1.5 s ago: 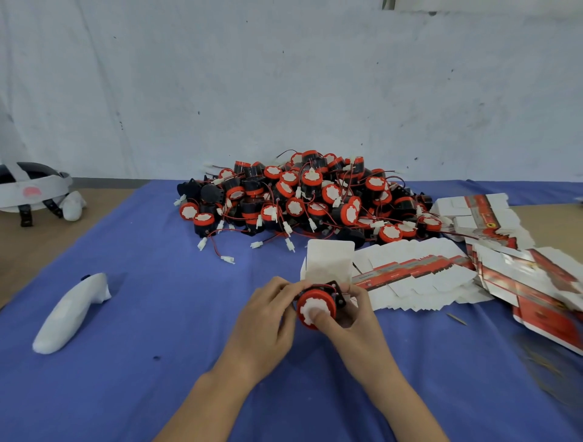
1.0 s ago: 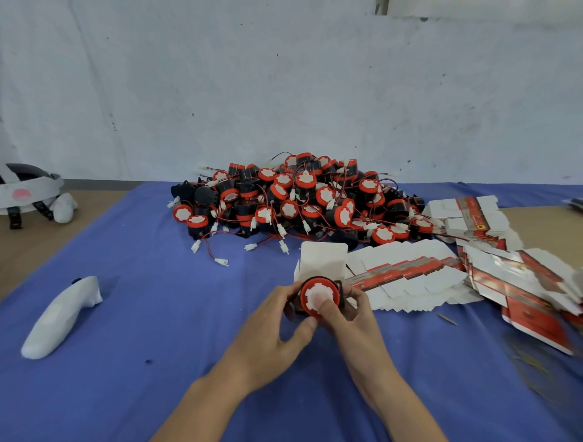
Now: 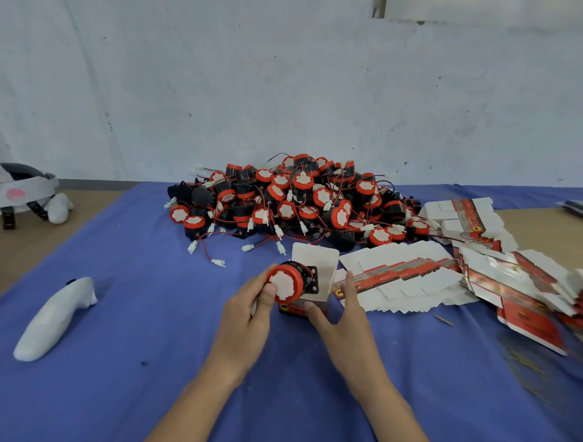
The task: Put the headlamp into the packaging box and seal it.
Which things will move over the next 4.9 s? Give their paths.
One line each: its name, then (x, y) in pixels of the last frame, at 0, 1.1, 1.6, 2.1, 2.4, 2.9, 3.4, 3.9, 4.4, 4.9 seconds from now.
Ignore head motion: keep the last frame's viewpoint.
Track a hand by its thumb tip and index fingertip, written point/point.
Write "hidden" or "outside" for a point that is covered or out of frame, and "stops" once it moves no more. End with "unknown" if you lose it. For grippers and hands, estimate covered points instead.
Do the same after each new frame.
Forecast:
red and black headlamp: (289, 283) (292, 299) (315, 302) (318, 303) (315, 306) (317, 304) (316, 304) stops
red and white packaging box: (310, 296) (293, 299) (314, 301) (318, 306) (315, 308) (321, 307) (317, 311) stops
left hand: (271, 284)/(278, 264) (277, 295)/(276, 289) (298, 317)/(304, 290) (292, 298)/(304, 286) (279, 316)/(302, 302) (298, 316)/(290, 302) (286, 304)/(290, 304) (282, 308)/(301, 296) (291, 299)/(294, 296) (284, 303)/(288, 297)
right hand: (304, 301)/(344, 263) (304, 323)/(305, 284) (317, 293)/(325, 288) (329, 295)/(335, 290) (327, 298)/(330, 297) (329, 296)/(333, 290) (328, 296)/(330, 298) (326, 298)/(326, 292) (323, 297)/(326, 299) (321, 296)/(325, 296)

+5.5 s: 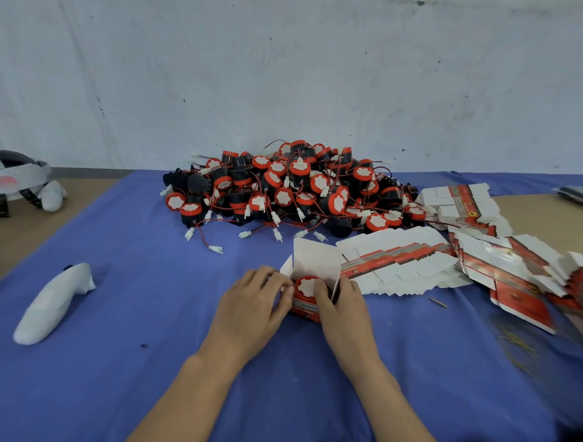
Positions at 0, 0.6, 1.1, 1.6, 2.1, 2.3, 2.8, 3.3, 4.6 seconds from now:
red and white packaging box: (310, 292) (309, 293) (302, 298) (296, 304) (295, 304) (295, 304) (295, 306) (294, 304) (470, 334)
left hand: (289, 287)/(286, 287) (283, 280)/(292, 260) (281, 275)/(284, 265) (274, 281)/(291, 288) (293, 311)/(296, 287) (296, 314)/(299, 291) (293, 293)/(294, 282) (290, 310)/(293, 299) (463, 306)/(460, 304)
right hand: (319, 280)/(321, 284) (319, 277)/(318, 282) (323, 276)/(326, 256) (330, 289)/(307, 283) (295, 307)/(301, 284) (296, 307)/(294, 289) (306, 294)/(293, 281) (303, 298)/(288, 283) (498, 297)/(472, 290)

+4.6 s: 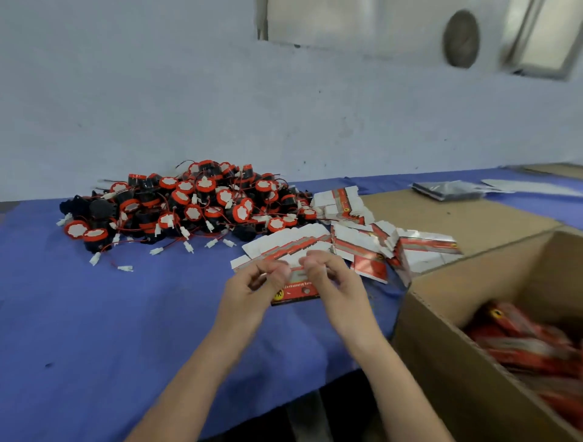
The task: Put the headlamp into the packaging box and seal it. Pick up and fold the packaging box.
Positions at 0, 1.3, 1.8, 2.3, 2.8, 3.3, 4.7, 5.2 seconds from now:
red and white packaging box: (260, 262) (260, 262) (255, 265) (228, 290) (219, 299) (212, 274) (233, 277) (209, 271)
left hand: (288, 267)/(292, 268) (240, 255)/(246, 251) (201, 284)/(207, 285) (198, 294)/(214, 277) (225, 313)/(225, 295) (227, 305)/(217, 266) (245, 317)/(235, 261) (226, 302)/(183, 241)
right hand: (308, 259)/(298, 258) (273, 271)/(266, 258) (229, 274)/(245, 256) (235, 270)/(225, 257) (245, 267)/(243, 253) (233, 262)/(232, 246) (236, 269)/(237, 249) (216, 268)/(210, 247)

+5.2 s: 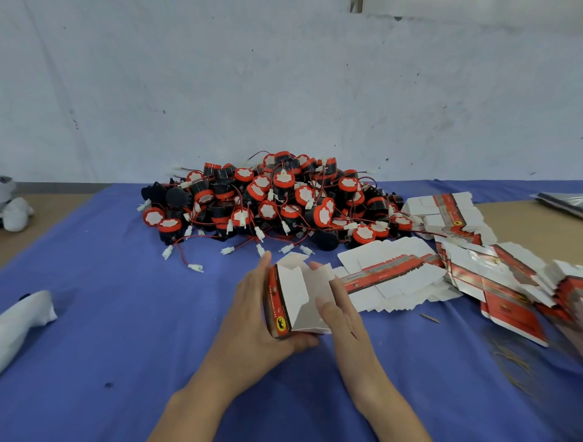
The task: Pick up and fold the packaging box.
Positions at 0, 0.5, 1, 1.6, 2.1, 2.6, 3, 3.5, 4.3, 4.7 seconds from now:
red and white packaging box: (299, 298) (293, 298) (291, 307) (297, 309) (294, 317) (295, 319) (285, 316) (297, 308) (294, 311) (291, 311)
left hand: (322, 348)/(270, 254) (309, 308)/(300, 272) (288, 299)/(296, 277) (301, 295)/(290, 254) (291, 304)/(287, 281) (286, 292)/(290, 287) (270, 294)/(278, 289) (285, 291)/(298, 266) (304, 289)/(306, 272) (298, 291)/(305, 272)
right hand: (312, 298)/(304, 266) (302, 303)/(310, 251) (314, 292)/(300, 262) (311, 290)/(297, 281) (303, 306)/(297, 283) (304, 309)/(298, 275) (279, 321)/(281, 281) (301, 315)/(304, 285) (277, 310)/(290, 273) (275, 314)/(291, 272)

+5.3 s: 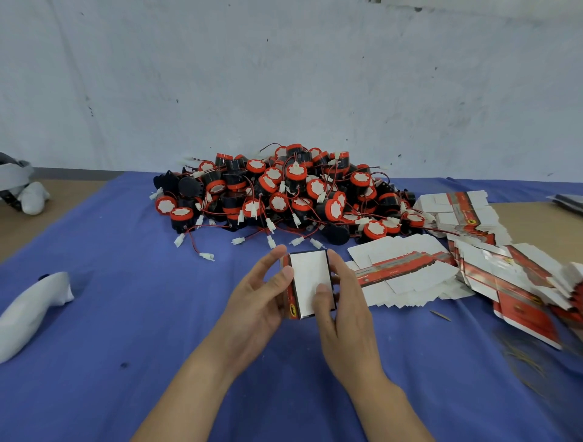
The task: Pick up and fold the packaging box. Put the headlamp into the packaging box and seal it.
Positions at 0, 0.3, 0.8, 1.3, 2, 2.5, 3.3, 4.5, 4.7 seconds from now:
red and white packaging box: (308, 284) (295, 281) (293, 281) (302, 287) (307, 289) stops
red and black headlamp: (252, 209) (252, 209) (252, 209) (252, 209) (252, 209) (253, 209) (221, 174) (347, 304) (334, 308)
left hand: (290, 271)/(293, 247) (301, 284)/(306, 249) (286, 309)/(313, 258) (277, 282)/(292, 254) (243, 240)/(242, 226) (256, 214)/(255, 217) (220, 179)/(195, 170) (265, 298)/(277, 297) (277, 305)/(287, 304)
right hand: (322, 287)/(323, 252) (315, 292)/(313, 253) (305, 286)/(308, 259) (315, 290)/(323, 257) (372, 266)/(363, 262) (374, 268)/(367, 265) (374, 273)/(366, 259) (333, 303)/(344, 283) (349, 300)/(328, 290)

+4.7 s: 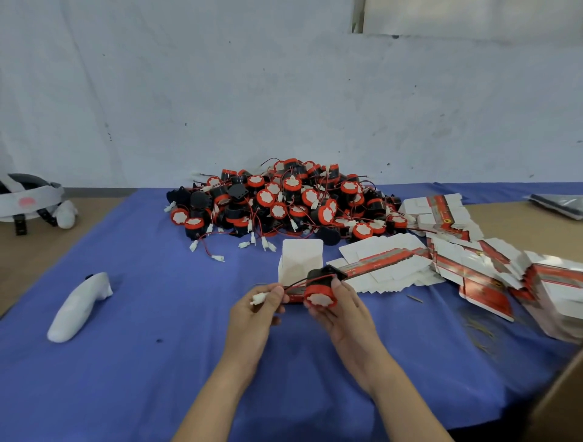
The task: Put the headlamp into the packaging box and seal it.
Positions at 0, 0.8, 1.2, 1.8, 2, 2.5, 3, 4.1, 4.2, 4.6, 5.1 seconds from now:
red and black headlamp: (321, 289) (316, 306) (313, 309) (321, 305) (320, 304) (315, 303) (300, 266) (298, 278) stops
left hand: (277, 289)/(285, 288) (291, 310)/(310, 293) (286, 292)/(301, 291) (301, 306)/(312, 295) (316, 306)/(316, 299) (303, 301)/(312, 288) (288, 260)/(294, 255) (277, 268)/(282, 266) (278, 266)/(284, 259) (282, 276)/(284, 271) (263, 291)/(288, 276)
right hand: (332, 281)/(317, 278) (329, 291)/(313, 272) (327, 286)/(307, 282) (327, 291)/(310, 290) (329, 293)/(312, 292) (330, 289)/(318, 284) (335, 282)/(347, 255) (307, 275)/(310, 281) stops

